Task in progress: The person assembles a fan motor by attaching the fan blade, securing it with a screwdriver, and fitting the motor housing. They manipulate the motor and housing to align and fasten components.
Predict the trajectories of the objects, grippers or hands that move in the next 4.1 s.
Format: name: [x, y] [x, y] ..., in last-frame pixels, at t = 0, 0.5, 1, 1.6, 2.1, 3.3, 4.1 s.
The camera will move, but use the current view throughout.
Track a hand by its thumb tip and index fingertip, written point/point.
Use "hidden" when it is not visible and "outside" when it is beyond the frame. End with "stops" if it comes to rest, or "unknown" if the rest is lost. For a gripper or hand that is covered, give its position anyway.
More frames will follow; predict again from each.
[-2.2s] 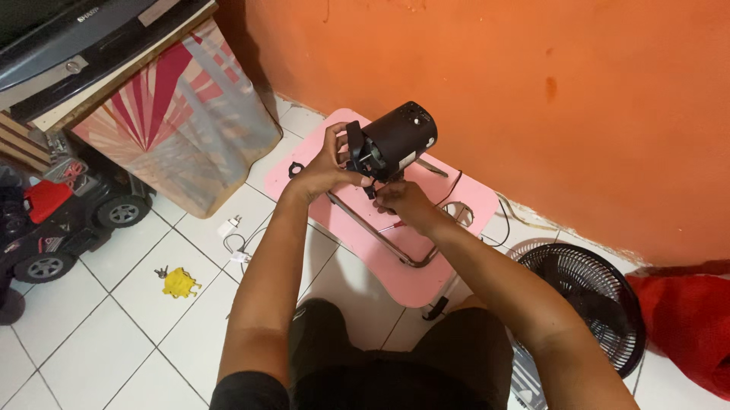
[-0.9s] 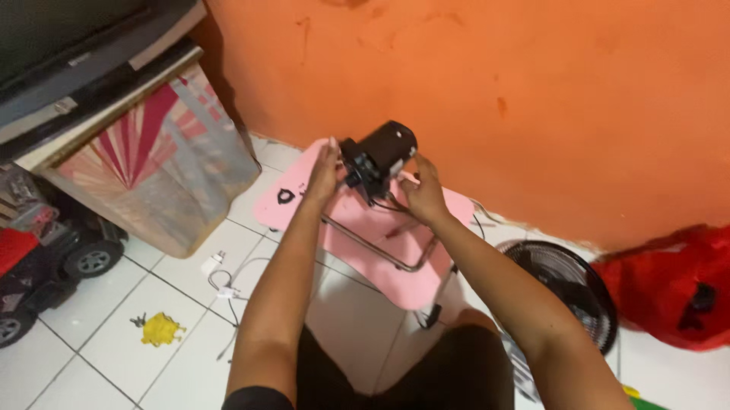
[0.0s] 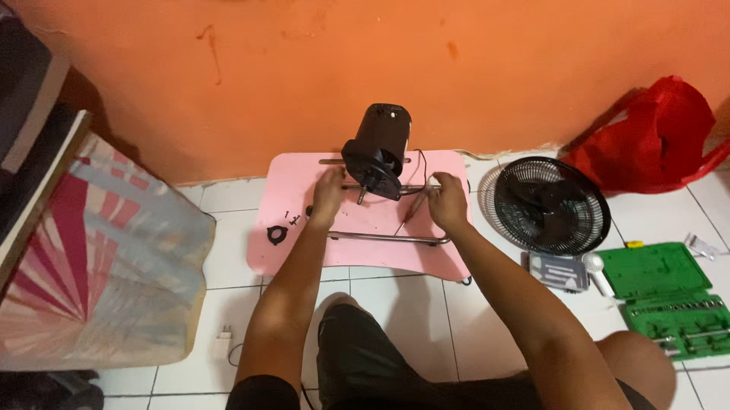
black fan motor on a metal stand: [378, 154] [380, 155] [374, 150] [367, 140] [378, 157] [388, 154] [385, 151]
left hand: [340, 166]/[346, 165] [351, 206]/[347, 197] [344, 209]/[335, 204] [352, 218]/[338, 216] [332, 163]/[329, 149] [392, 189]/[350, 140] [406, 179]/[351, 144]
right hand: [426, 184]/[434, 173] [442, 225]/[451, 213] [447, 202]/[444, 190] [437, 178]/[433, 174] [415, 176]/[415, 154] [426, 164]/[420, 156] [410, 169]/[408, 166]

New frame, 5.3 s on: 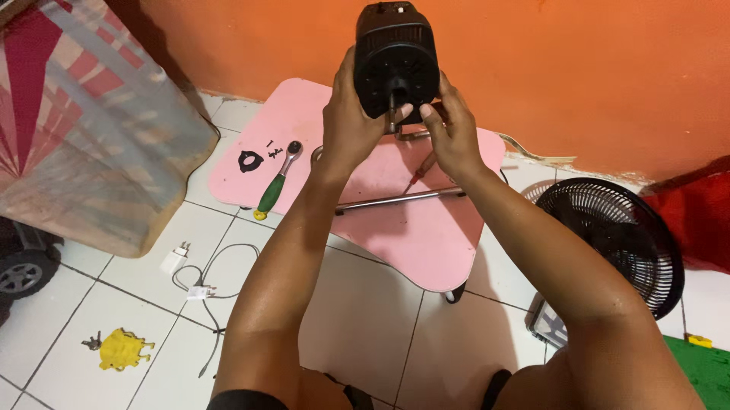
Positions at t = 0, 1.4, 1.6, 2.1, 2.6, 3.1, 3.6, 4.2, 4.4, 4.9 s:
left hand: [413, 107]/[358, 42] [388, 107]/[350, 45] [389, 106]/[351, 43] [385, 102]/[356, 45] [380, 104]/[356, 49] [380, 101]/[353, 47] [374, 96]/[362, 58] [372, 88]/[358, 53] [372, 89]/[359, 56] [373, 84]/[369, 52]
right hand: [423, 105]/[435, 63] [426, 93]/[438, 55] [427, 90]/[438, 55] [427, 89]/[438, 58] [422, 95]/[439, 61] [418, 95]/[433, 59] stops

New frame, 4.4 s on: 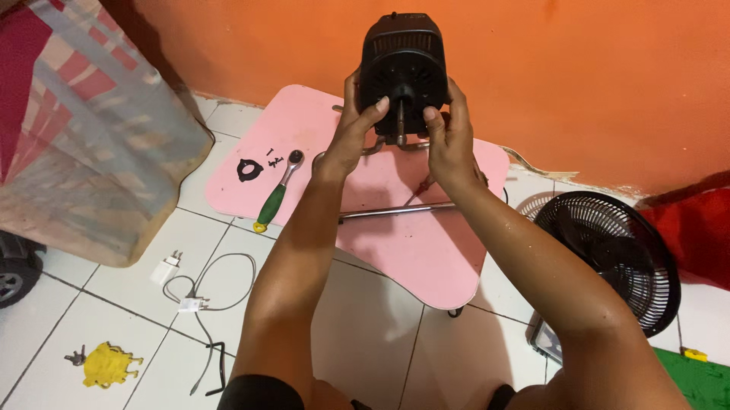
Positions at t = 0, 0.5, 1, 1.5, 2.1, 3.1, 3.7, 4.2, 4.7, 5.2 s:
left hand: [383, 103]/[368, 68] [384, 98]/[377, 64] [383, 94]/[363, 44] [383, 95]/[364, 47] [375, 89]/[366, 58] [381, 89]/[370, 55] [350, 103]/[365, 61] [352, 102]/[362, 53] [368, 95]/[363, 51] [374, 88]/[363, 41]
right hand: [427, 107]/[440, 79] [426, 109]/[435, 81] [413, 131]/[427, 87] [410, 143]/[429, 107] [414, 139]/[418, 119] [415, 135]/[420, 124] [409, 135]/[416, 128] [409, 136]/[415, 124] [407, 135]/[412, 128] [401, 134]/[414, 124]

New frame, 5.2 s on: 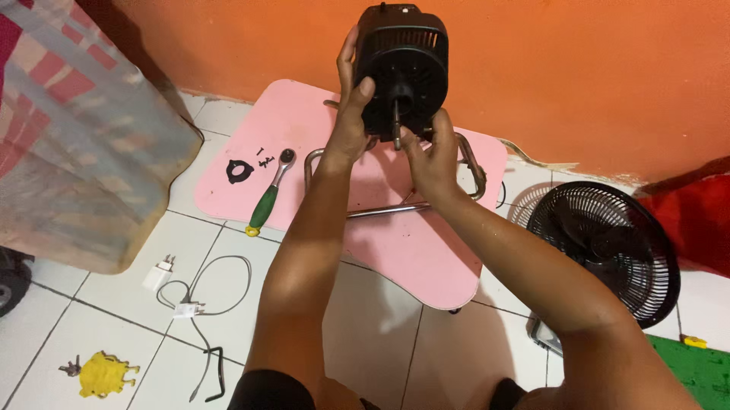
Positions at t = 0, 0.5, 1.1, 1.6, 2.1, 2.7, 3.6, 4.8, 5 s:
black fan motor on a metal stand: [401, 73] [391, 72] [402, 72] [398, 73] [400, 72] [400, 73] [416, 69] [398, 79] [405, 82]
left hand: [367, 82]/[354, 31] [320, 70]/[348, 30] [340, 69]/[350, 30] [350, 92]/[351, 33] [354, 84]/[352, 35] [338, 94]/[337, 55] [334, 91]/[361, 71] [365, 93]/[346, 66] [374, 103]/[351, 64]
right hand: [397, 129]/[411, 118] [395, 139]/[425, 110] [405, 128]/[416, 126] [403, 128]/[419, 101] [393, 125]/[415, 102] [396, 128]/[424, 107] [415, 119]/[436, 97] [416, 125]/[474, 77] [418, 133]/[476, 89]

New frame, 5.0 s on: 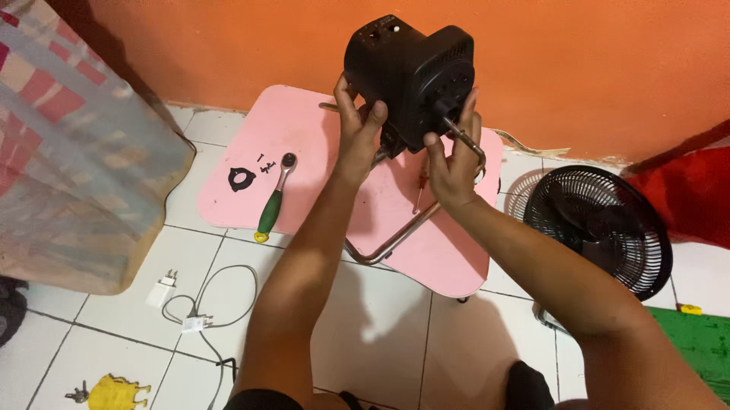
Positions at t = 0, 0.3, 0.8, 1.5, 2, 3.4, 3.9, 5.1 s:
black fan motor on a metal stand: [409, 83] [409, 88] [415, 88] [418, 84] [415, 85] [417, 86] [391, 83] [403, 88]
left hand: [381, 104]/[354, 68] [396, 137]/[351, 66] [413, 144]/[349, 61] [414, 137]/[353, 63] [416, 142]/[353, 65] [452, 135]/[363, 76] [413, 138]/[365, 71] [415, 160]/[353, 57]
right hand: [425, 132]/[478, 87] [407, 154]/[474, 95] [404, 156]/[466, 115] [408, 151]/[460, 112] [416, 152]/[449, 115] [452, 136]/[459, 108] [430, 138]/[430, 107] [456, 111]/[436, 96]

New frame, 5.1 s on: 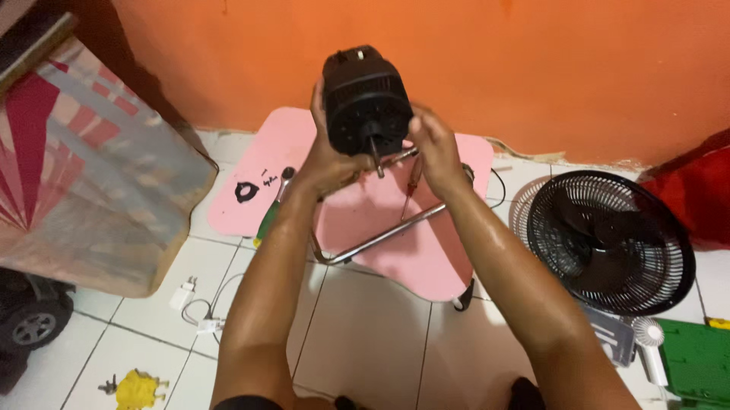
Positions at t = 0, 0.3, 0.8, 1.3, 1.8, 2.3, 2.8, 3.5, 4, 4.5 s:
black fan motor on a metal stand: [367, 105] [365, 110] [367, 114] [368, 115] [363, 114] [366, 114] [370, 108] [365, 105] [362, 97] [334, 93]
left hand: [377, 167]/[322, 82] [352, 122]/[326, 74] [359, 119]/[334, 73] [362, 123]/[337, 75] [359, 127]/[330, 70] [364, 123]/[336, 70] [377, 158]/[380, 127] [384, 139]/[376, 118] [373, 135]/[370, 123] [352, 89]/[343, 90]
right hand: [417, 122]/[405, 110] [418, 108]/[400, 91] [412, 110]/[393, 102] [412, 108]/[393, 106] [410, 113]/[393, 98] [376, 190]/[393, 156] [375, 167]/[387, 153] [409, 154]/[408, 128] [405, 158]/[411, 132] [412, 198]/[425, 183]

